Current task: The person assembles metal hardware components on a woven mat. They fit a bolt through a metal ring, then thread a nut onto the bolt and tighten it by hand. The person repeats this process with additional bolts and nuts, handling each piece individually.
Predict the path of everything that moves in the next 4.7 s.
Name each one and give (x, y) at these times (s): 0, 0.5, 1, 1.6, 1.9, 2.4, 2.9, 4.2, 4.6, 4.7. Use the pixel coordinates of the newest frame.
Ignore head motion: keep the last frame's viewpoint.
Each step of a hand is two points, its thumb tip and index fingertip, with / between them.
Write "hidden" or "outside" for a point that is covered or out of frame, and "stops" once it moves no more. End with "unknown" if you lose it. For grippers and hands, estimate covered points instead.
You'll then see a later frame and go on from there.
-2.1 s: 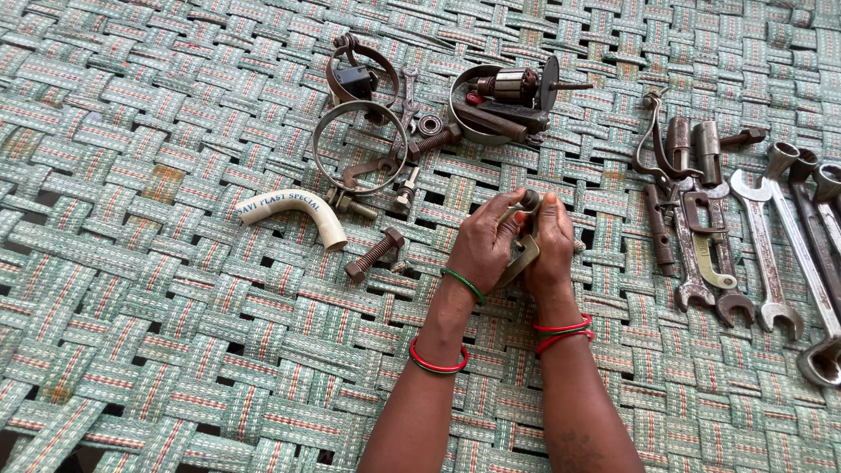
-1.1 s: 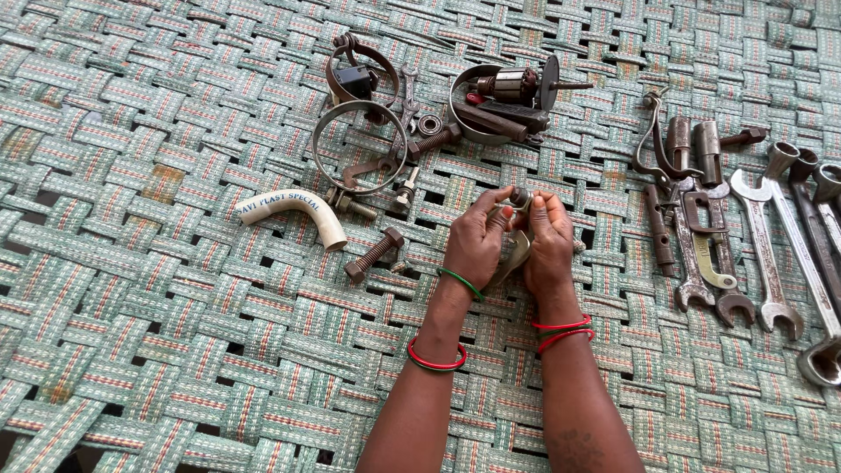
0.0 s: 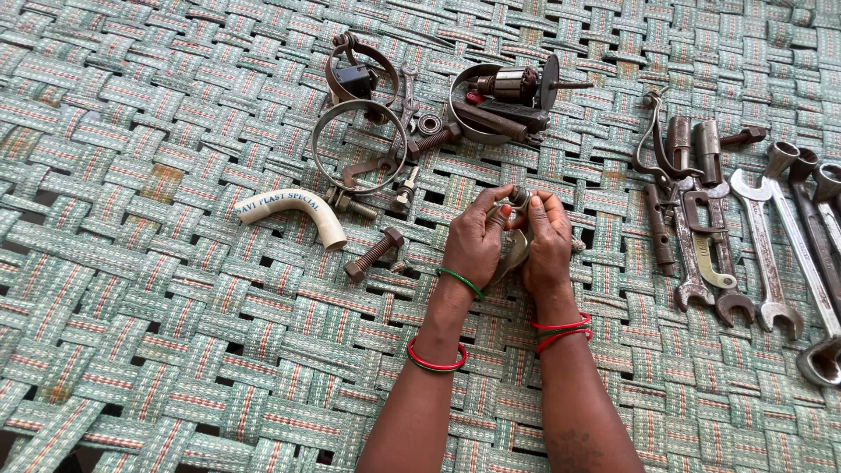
small metal clamp with flat bracket: (511, 236) (514, 238) (511, 235) (507, 236) (508, 235) (515, 236) (492, 214) (508, 203) (549, 187) (541, 188)
left hand: (508, 208)/(511, 187) (510, 211)/(514, 189) (508, 208)/(512, 186) (502, 207)/(504, 188) (504, 207)/(506, 187) (497, 221)/(516, 184) (475, 195)/(471, 171) (496, 205)/(473, 178) (524, 216)/(498, 182) (527, 218)/(500, 185)
right hand: (538, 199)/(525, 196) (544, 197)/(527, 202) (538, 198)/(523, 204) (529, 202)/(527, 194) (531, 199)/(529, 194) (540, 201)/(533, 196) (522, 199)/(513, 197) (516, 223)/(521, 234) (559, 202)/(561, 207) (544, 210)/(543, 208)

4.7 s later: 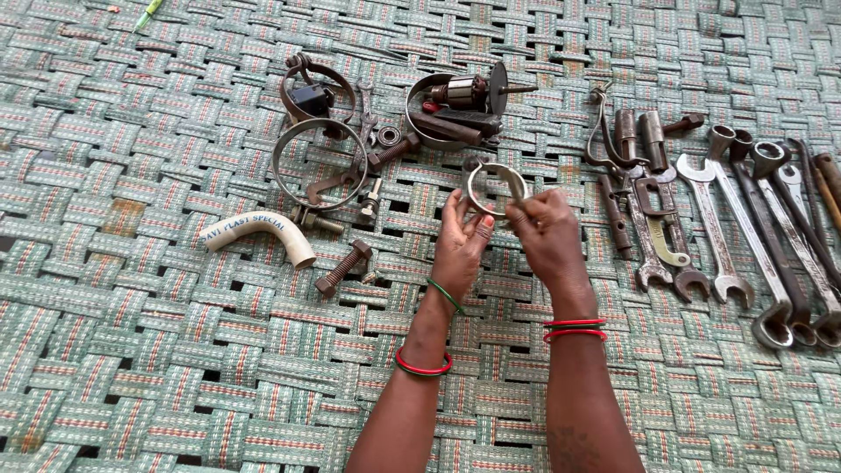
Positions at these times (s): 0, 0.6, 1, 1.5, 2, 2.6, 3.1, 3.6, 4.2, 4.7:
small metal clamp with flat bracket: (498, 189) (484, 195) (488, 193) (579, 139) (587, 142) stops
large metal ring clamp with bolt: (319, 167) (319, 167) (319, 167) (319, 167) (319, 167) (319, 167) (319, 167) (337, 174) (427, 156) (491, 200)
left hand: (492, 218)/(463, 188) (478, 220)/(454, 182) (480, 217)/(460, 177) (476, 218)/(463, 189) (466, 212)/(462, 197) (438, 206)/(435, 197) (397, 211)/(375, 197) (371, 228)/(365, 205) (424, 215)/(442, 200) (460, 213)/(460, 201)
right hand: (507, 209)/(507, 207) (486, 219)/(493, 218) (510, 207)/(501, 207) (594, 157)/(581, 172) (600, 144)/(603, 161) (458, 216)/(461, 225) (455, 213)/(457, 226) (453, 215)/(454, 228) (502, 206)/(482, 194) (540, 203)/(522, 193)

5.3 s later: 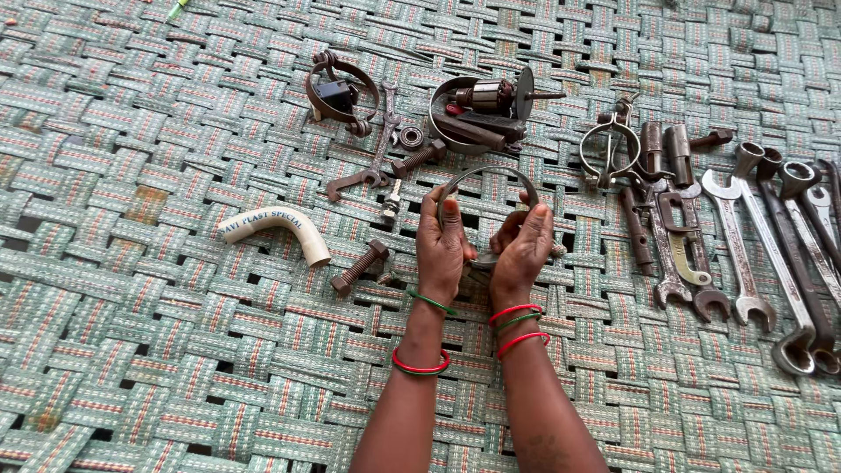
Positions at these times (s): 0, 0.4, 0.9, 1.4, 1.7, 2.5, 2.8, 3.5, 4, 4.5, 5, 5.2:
large metal ring clamp with bolt: (489, 218) (475, 241) (478, 236) (490, 265) (492, 262) (466, 205) (477, 202) (485, 204) (480, 226) (483, 242) (488, 246) (490, 234)
left hand: (454, 202)/(462, 197) (446, 206)/(453, 213) (434, 206)/(448, 217) (460, 225)/(468, 236) (464, 223)/(467, 238) (455, 207)/(446, 200) (462, 205)/(460, 192) (434, 208)/(452, 202) (427, 199)/(446, 216) (440, 206)/(456, 234) (449, 208)/(457, 232) (456, 205)/(459, 228)
right hand: (545, 208)/(520, 198) (518, 205)/(505, 193) (505, 211)/(502, 192) (481, 225)/(478, 211) (495, 216)/(499, 203) (465, 233)/(496, 181) (477, 227)/(512, 179) (466, 232)/(501, 185) (509, 206)/(504, 197) (506, 210)/(509, 200) (507, 207)/(505, 193) (515, 204)/(513, 188)

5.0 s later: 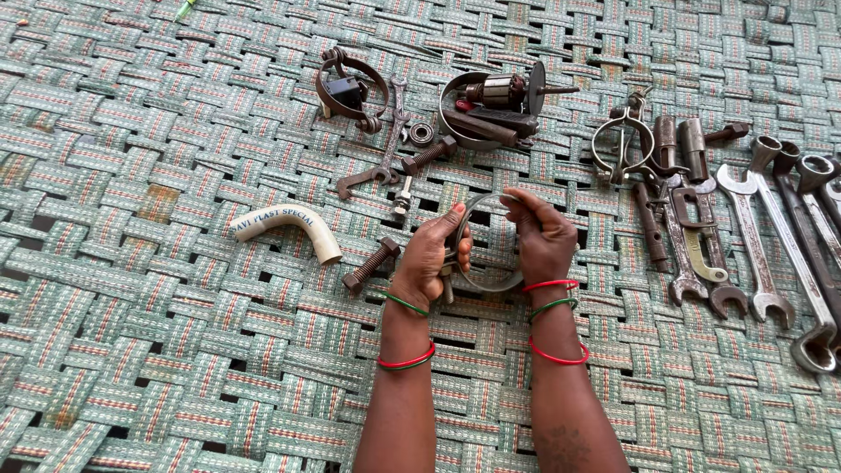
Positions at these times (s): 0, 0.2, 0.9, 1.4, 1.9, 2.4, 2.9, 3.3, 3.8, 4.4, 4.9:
large metal ring clamp with bolt: (494, 243) (497, 231) (492, 205) (472, 190) (483, 217) (488, 215) (477, 223) (471, 223) (467, 249) (478, 217) (500, 198)
left hand: (455, 205)/(463, 230) (461, 203)/(465, 226) (446, 196)/(463, 204) (425, 193)/(442, 202) (425, 191)/(443, 216) (443, 198)/(461, 200) (455, 198)/(458, 178) (444, 195)/(441, 185) (448, 205)/(448, 191) (437, 214)/(440, 167) (466, 199)/(470, 196)
right hand: (513, 204)/(511, 190) (521, 202)/(519, 185) (533, 199)/(527, 180) (497, 211)/(499, 187) (522, 198)/(496, 188) (518, 198)/(497, 190) (519, 199)/(490, 194) (514, 200)/(489, 192) (493, 215)/(471, 207) (524, 199)/(500, 195) (554, 196)/(527, 188)

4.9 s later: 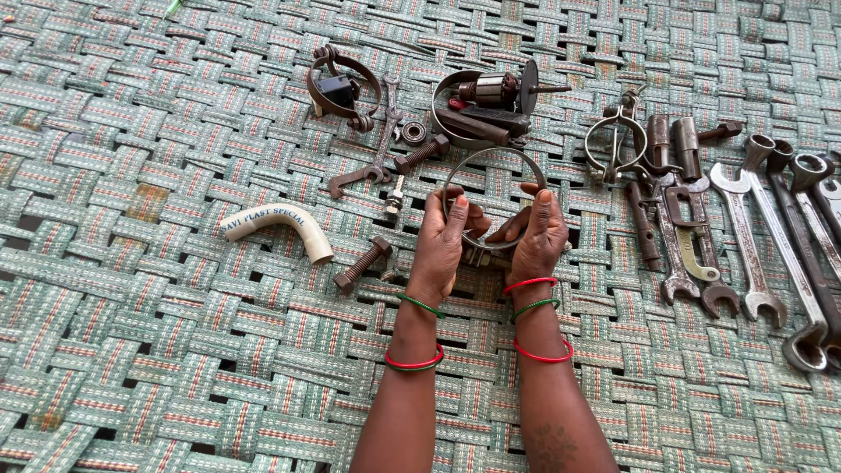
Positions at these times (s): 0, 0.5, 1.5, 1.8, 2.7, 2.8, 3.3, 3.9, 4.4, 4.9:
large metal ring clamp with bolt: (494, 197) (451, 179) (440, 174) (432, 173) (434, 174) (434, 173) (459, 170) (457, 165) (438, 167) (432, 164)
left hand: (460, 199)/(464, 195) (412, 199)/(425, 206) (392, 200)/(413, 212) (384, 203)/(409, 215) (386, 208)/(412, 216) (387, 207)/(412, 214) (447, 195)/(453, 189) (436, 198)/(443, 197) (428, 197)/(422, 200) (421, 201)/(411, 193)
right hand: (548, 195)/(521, 188) (497, 206)/(485, 195) (470, 229)/(490, 211) (467, 231)/(483, 210) (464, 229)/(468, 220) (466, 229)/(468, 220) (504, 205)/(498, 217) (492, 213)/(487, 217) (478, 224)/(475, 207) (470, 226)/(467, 211)

